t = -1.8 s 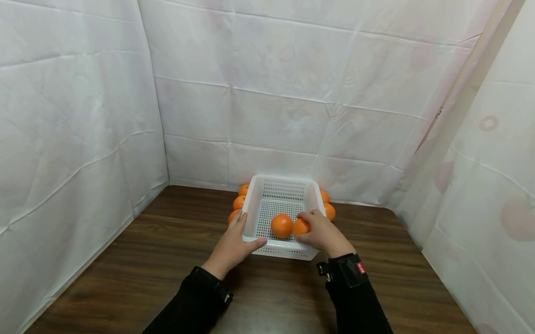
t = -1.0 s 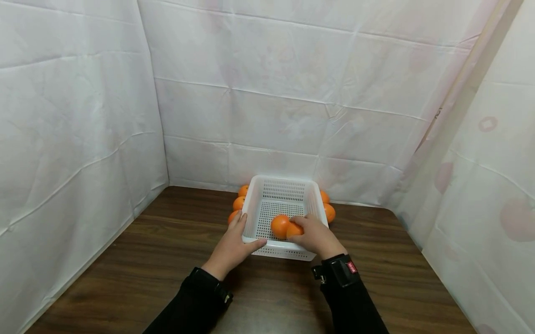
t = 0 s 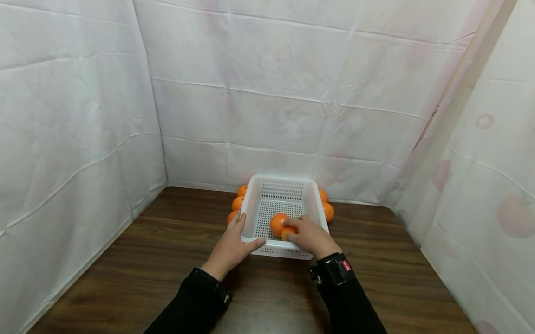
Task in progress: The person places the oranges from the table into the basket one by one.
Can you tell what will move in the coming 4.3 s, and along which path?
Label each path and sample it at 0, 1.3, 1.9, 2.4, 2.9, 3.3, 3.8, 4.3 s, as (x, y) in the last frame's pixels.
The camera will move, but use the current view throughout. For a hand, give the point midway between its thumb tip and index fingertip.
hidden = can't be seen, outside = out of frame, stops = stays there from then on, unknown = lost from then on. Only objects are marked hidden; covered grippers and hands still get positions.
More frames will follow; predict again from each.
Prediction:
orange: (290, 234) (286, 235) (278, 237) stops
right hand: (283, 232) (288, 233) (285, 233) (285, 233) (305, 209) (329, 202) (335, 209) (329, 209)

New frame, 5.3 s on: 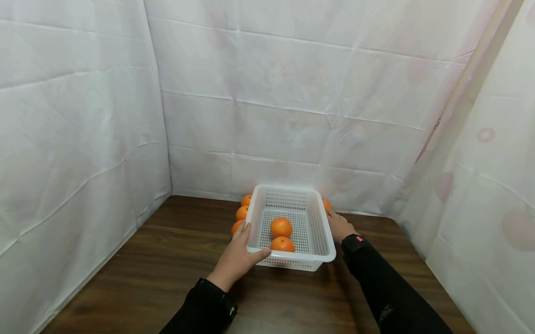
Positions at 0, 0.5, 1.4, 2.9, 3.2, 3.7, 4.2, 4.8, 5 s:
orange: hidden hidden hidden hidden hidden (342, 242) (350, 227) (353, 221) (354, 220)
right hand: (318, 217) (319, 230) (323, 235) (322, 246) unknown

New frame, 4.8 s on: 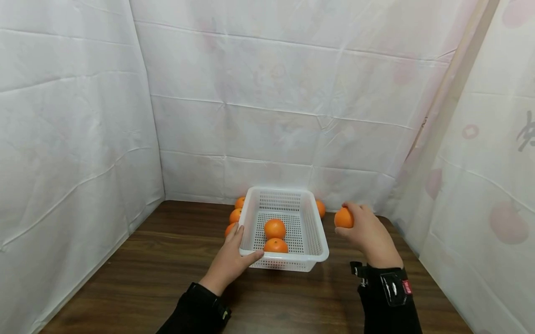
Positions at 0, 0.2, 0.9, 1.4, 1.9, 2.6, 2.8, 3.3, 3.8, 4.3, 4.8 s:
orange: (344, 219) (345, 218) (344, 214) (339, 214) (335, 216) (332, 218) (332, 217) (328, 218) (323, 220) (317, 224) (312, 231)
right hand: (340, 220) (340, 218) (337, 212) (333, 214) (329, 215) (326, 217) (326, 217) (321, 219) (316, 221) (308, 223) (304, 233)

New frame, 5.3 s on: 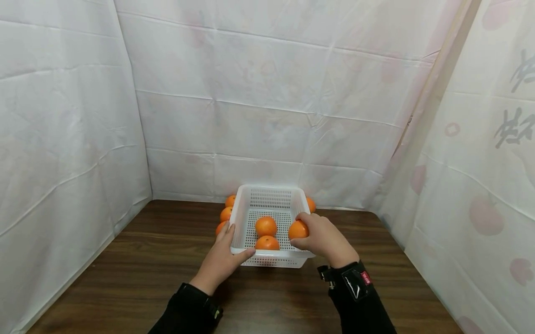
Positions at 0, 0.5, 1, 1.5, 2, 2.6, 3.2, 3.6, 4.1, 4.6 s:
orange: (299, 232) (296, 234) (294, 235) (290, 237) (285, 240) stops
right hand: (293, 236) (291, 237) (287, 239) (283, 241) (279, 241) (278, 242) (280, 245) (280, 245) (280, 239) (313, 205)

